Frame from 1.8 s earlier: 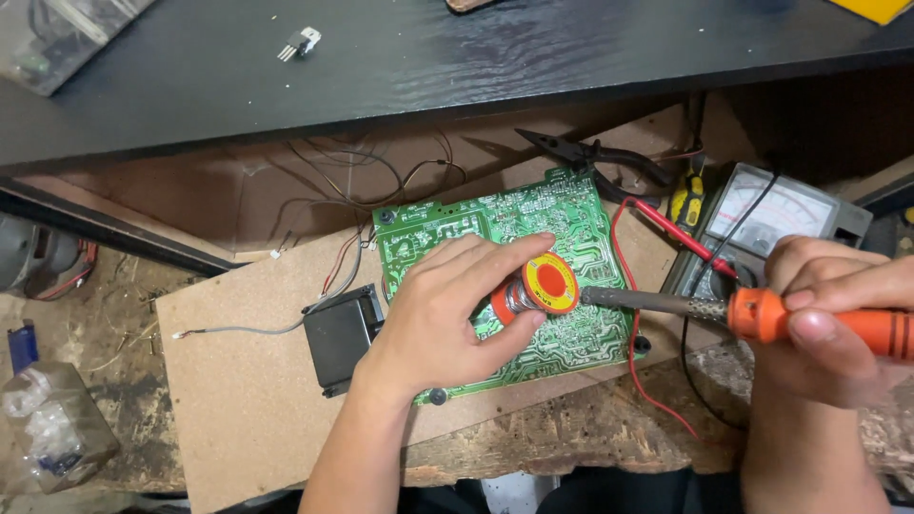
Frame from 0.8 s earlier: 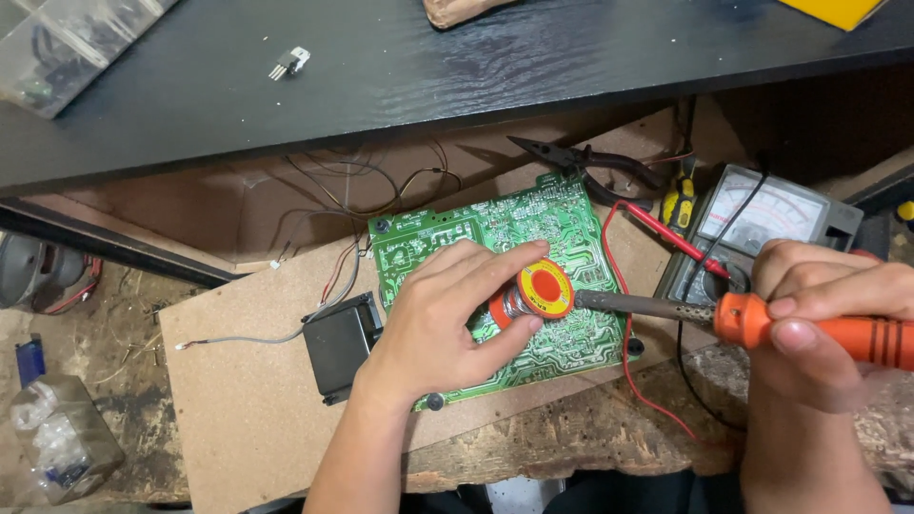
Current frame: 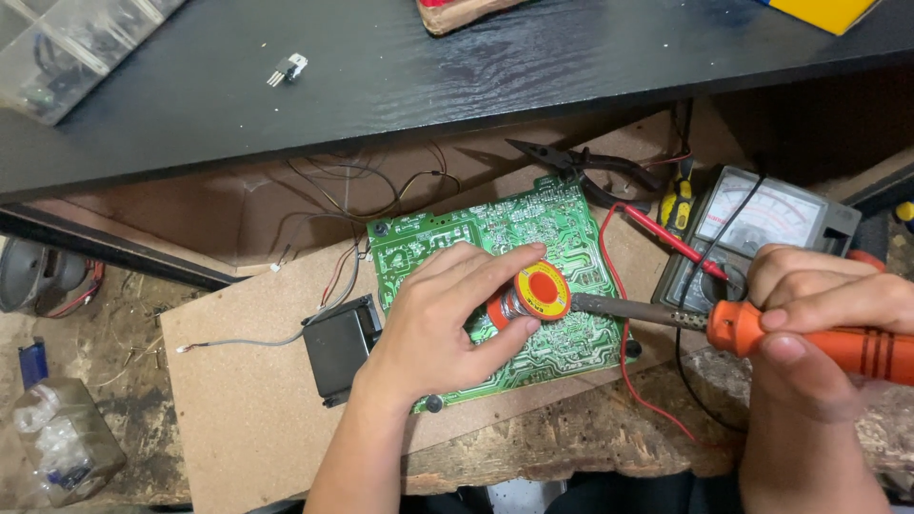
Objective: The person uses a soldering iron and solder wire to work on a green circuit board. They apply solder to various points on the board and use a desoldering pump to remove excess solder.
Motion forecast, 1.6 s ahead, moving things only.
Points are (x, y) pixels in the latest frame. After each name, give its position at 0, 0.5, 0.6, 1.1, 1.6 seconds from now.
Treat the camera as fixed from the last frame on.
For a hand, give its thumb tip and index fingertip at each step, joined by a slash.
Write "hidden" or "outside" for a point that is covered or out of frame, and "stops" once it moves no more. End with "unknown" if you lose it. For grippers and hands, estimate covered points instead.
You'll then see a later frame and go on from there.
orange solder spool with yellow label: (531, 296) (535, 297) (535, 297) (537, 297) (521, 280)
left hand: (538, 316)/(541, 256) (541, 316)/(545, 257) (541, 317)/(544, 257) (543, 317)/(545, 256) (534, 300)/(523, 242)

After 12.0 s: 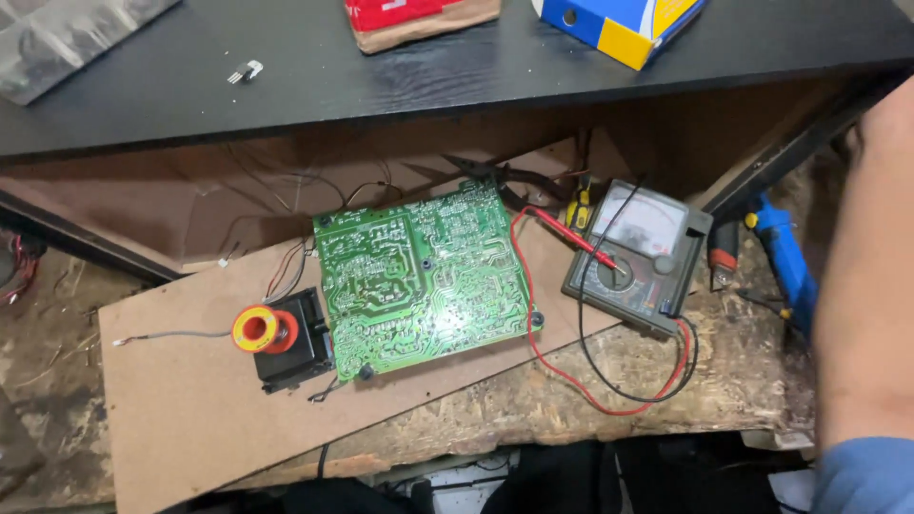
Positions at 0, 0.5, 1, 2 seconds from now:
red multimeter probe: (574, 237) (574, 237) (574, 237) (513, 400)
black multimeter probe: (637, 186) (637, 186) (637, 186) (560, 331)

